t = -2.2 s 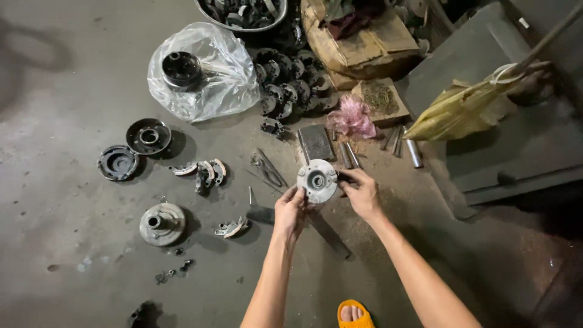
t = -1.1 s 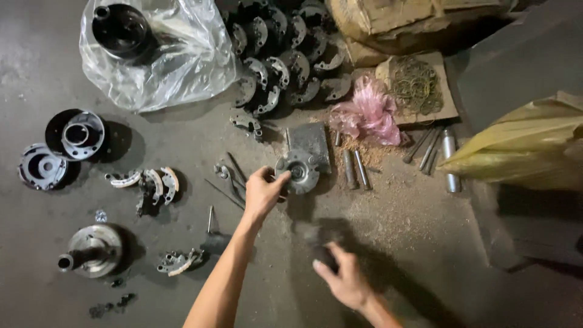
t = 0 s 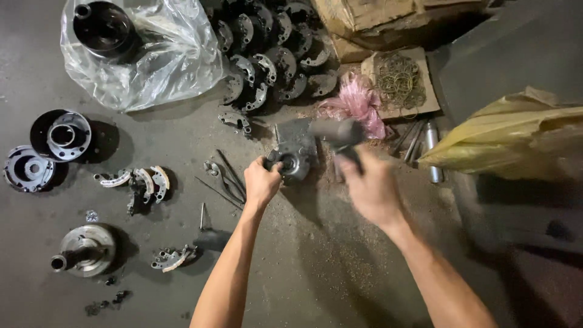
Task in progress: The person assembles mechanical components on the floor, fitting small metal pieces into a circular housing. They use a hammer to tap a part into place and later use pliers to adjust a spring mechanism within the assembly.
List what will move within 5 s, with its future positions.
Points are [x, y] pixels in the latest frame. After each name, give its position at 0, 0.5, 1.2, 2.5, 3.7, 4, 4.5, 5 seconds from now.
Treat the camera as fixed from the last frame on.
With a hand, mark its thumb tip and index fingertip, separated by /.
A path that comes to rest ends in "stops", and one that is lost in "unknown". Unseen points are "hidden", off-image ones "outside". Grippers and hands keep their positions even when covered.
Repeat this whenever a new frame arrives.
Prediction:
round metal clutch hub plate: [290, 164] [289, 167] [288, 166] [283, 182] [272, 194] [195, 219] outside outside
steel hammer with dark handle: [343, 143] [364, 121] [309, 239] [297, 244] stops
curved clutch shoe: [176, 262] [176, 262] [176, 262] [176, 262] [176, 262] [176, 262] [176, 262] [150, 268]
left hand: [281, 166]/[274, 170] [280, 169]/[274, 173] [278, 168]/[273, 171] [270, 189]/[271, 199] [250, 204]/[256, 203] [177, 231]/[184, 228] outside outside
right hand: [336, 156]/[335, 162] [357, 144]/[354, 167] [318, 241]/[322, 227] [301, 195]/[300, 199] [276, 195]/[277, 190] [338, 151]/[339, 146] [298, 145]/[303, 133] [174, 276]/[172, 267]

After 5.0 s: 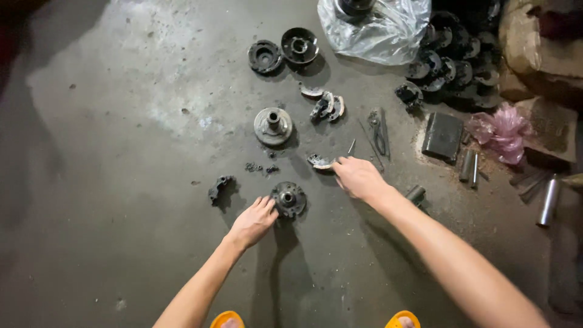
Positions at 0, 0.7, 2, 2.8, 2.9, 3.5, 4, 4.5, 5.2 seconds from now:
round metal clutch hub plate: [288, 199] [296, 197] [295, 196] [302, 194] [301, 192] [300, 191] [302, 188] [304, 185] [298, 190]
curved clutch shoe: [322, 164] [311, 205] [268, 179] stops
curved clutch shoe: [315, 159] [315, 159] [327, 186] [312, 210] [312, 209] [307, 217] stops
curved clutch shoe: [337, 108] [337, 108] [337, 108] [337, 108] [337, 108] [337, 108] [343, 117] [339, 139] [318, 191]
left hand: [269, 217]/[273, 211] [296, 208]/[294, 197] [294, 205]/[291, 197] [299, 203]/[299, 195] [297, 201]/[300, 193] [299, 201]/[296, 189] [295, 197]/[296, 189] [300, 196]/[300, 184] [295, 195]/[300, 188]
right hand: [340, 176]/[340, 171] [312, 216]/[309, 194] [327, 198]/[328, 177] [316, 224]/[312, 203] [315, 223]/[311, 203] [326, 196]/[327, 183] [355, 126]/[343, 100] [343, 149]/[343, 134] [322, 203]/[315, 182]

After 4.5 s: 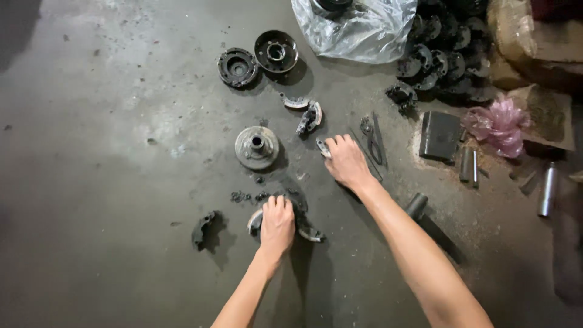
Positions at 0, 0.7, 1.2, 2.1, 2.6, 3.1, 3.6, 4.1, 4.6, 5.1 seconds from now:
curved clutch shoe: [323, 149] [307, 213] [306, 214] [306, 212] [306, 210] [303, 209] [312, 187] stops
left hand: [288, 216]/[286, 203] [283, 219]/[287, 210] [292, 216]/[290, 212] [290, 222]/[289, 212] [289, 222]/[289, 212] [288, 220]/[289, 213] [275, 208]/[278, 198] [258, 197]/[254, 194] [301, 223]/[293, 212] [254, 194]/[254, 190]
right hand: [329, 160]/[328, 143] [313, 224]/[303, 202] [310, 222]/[303, 202] [312, 221]/[305, 205] [313, 221]/[302, 206] [312, 216]/[302, 206] [313, 209]/[300, 194] [310, 211]/[306, 204] [306, 220]/[306, 216] [308, 217]/[308, 217]

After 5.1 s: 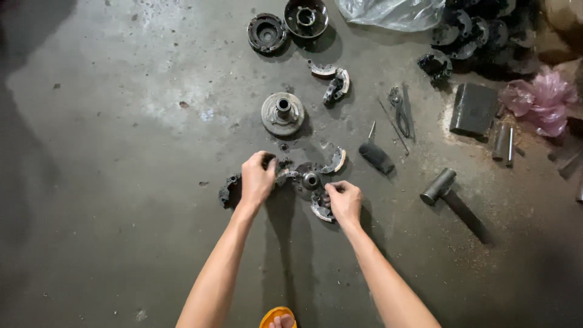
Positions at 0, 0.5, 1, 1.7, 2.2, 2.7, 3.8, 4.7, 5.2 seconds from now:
round metal clutch hub plate: [310, 180] [310, 180] [310, 180] [310, 180] [310, 180] [310, 180] [298, 178] [299, 181] [307, 179]
left hand: [276, 162]/[275, 158] [278, 166]/[277, 162] [283, 160]/[282, 157] [307, 169]/[305, 164] [263, 157]/[266, 153] [264, 158]/[260, 152] [288, 173]/[286, 167] [288, 180]/[292, 174] [297, 177]/[300, 171]
right hand: [328, 188]/[328, 189] [333, 186]/[333, 183] [324, 190]/[324, 185] [312, 170]/[313, 165] [314, 168]/[312, 166] [313, 164]/[313, 162] [302, 189]/[300, 181] [301, 191]/[298, 185] [318, 188]/[313, 176]

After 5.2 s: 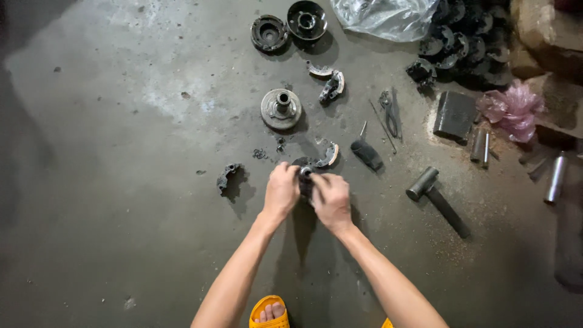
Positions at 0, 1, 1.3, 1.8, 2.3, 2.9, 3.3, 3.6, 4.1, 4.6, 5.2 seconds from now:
curved clutch shoe: hidden hidden hidden hidden [310, 205] [318, 179] [316, 181] [316, 179] [317, 179] [324, 174] [307, 190]
curved clutch shoe: hidden [323, 194] [321, 172] [320, 171] [305, 159] [301, 162] [306, 163] [307, 162] hidden hidden [318, 163]
curved clutch shoe: [329, 154] [306, 163] hidden hidden hidden hidden hidden hidden hidden hidden [291, 166]
left hand: [296, 175]/[299, 170] [306, 184]/[295, 156] [306, 183]/[293, 157] [302, 184]/[298, 156] [302, 181]/[282, 178] [297, 204]/[296, 159] [299, 203]/[297, 159] [298, 204]/[297, 159] [300, 195]/[318, 167] [314, 191]/[320, 160] [247, 152]/[251, 153]
right hand: [316, 186]/[311, 175] [319, 204]/[323, 187] [348, 181]/[356, 167] [326, 172]/[318, 161] [335, 170]/[335, 155] [344, 178]/[349, 169] [324, 175]/[319, 166] [325, 176]/[318, 166] [343, 183]/[340, 169] [343, 184]/[341, 173] [333, 187]/[330, 177]

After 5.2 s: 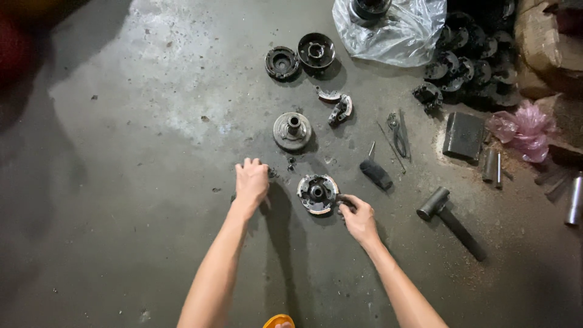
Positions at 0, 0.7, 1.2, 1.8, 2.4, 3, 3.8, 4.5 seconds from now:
left hand: [261, 174]/[265, 175] [302, 191]/[301, 186] [267, 172]/[272, 172] [278, 187]/[278, 183] [294, 210]/[294, 205] [300, 205]/[303, 201] [300, 200]/[298, 199] [300, 193]/[297, 192]
right hand: [343, 207]/[340, 198] [320, 196]/[320, 187] [338, 188]/[341, 186] [310, 180]/[311, 177] [310, 182]/[311, 181] [329, 189]/[333, 189] [324, 183]/[325, 180] [308, 197]/[305, 195]

